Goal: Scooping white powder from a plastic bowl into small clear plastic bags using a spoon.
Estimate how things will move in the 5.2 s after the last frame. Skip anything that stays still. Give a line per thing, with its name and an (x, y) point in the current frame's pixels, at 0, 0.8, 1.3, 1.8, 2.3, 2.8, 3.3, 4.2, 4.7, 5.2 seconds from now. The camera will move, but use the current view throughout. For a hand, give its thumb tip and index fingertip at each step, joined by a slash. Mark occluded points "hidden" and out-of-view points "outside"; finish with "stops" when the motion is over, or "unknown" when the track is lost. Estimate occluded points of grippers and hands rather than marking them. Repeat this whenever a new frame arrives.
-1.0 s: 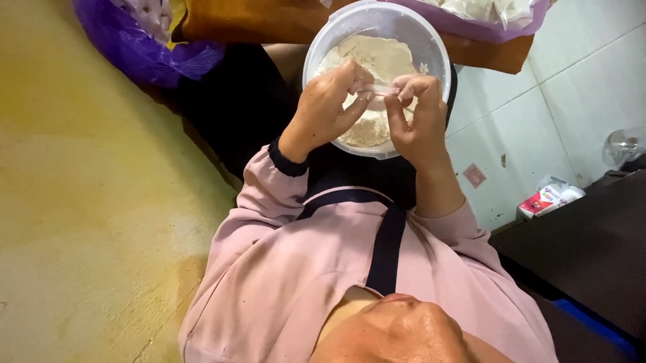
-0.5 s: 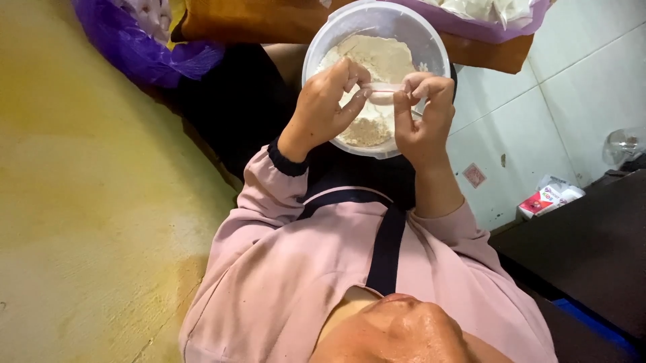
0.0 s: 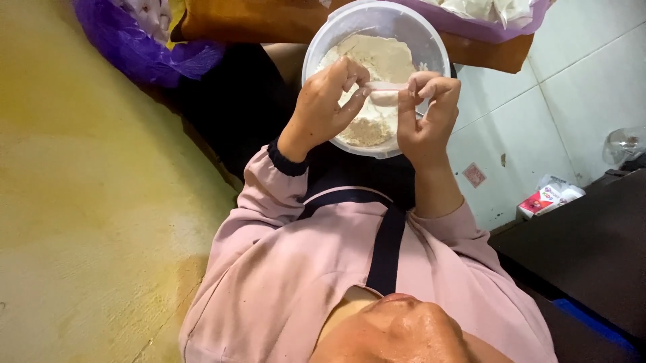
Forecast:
small clear zip bag of white powder: (385, 94) (381, 91) (376, 92) (376, 93) (386, 92) (518, 51) (523, 8) outside outside outside
left hand: (364, 92)/(355, 83) (361, 85)/(358, 78) (377, 104)/(364, 68) (377, 109)/(371, 66) (372, 111)/(374, 61) (377, 111)/(374, 71) (383, 110)/(378, 79) (375, 102)/(371, 71) outside outside
right hand: (405, 91)/(425, 94) (401, 90)/(415, 81) (393, 89)/(396, 91) (392, 93)/(396, 91) (409, 89)/(411, 88) (560, 57)/(553, 60) (559, 7)/(552, 13) outside (406, 34)/(413, 16) (402, 38)/(409, 16)

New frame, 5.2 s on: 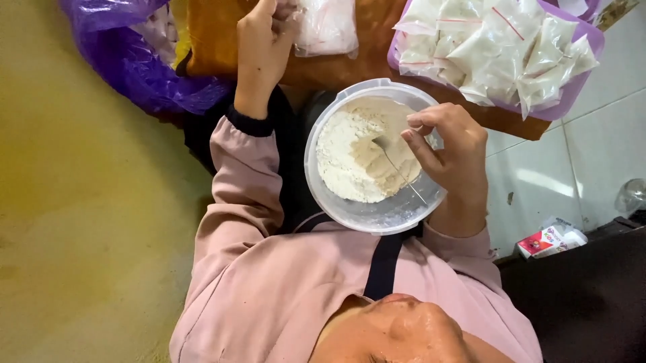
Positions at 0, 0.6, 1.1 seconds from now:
stack of empty clear plastic bags: (325, 26) (333, 25) (327, 40)
left hand: (300, 21)/outside (307, 27)/(307, 13) (311, 19)/(308, 4)

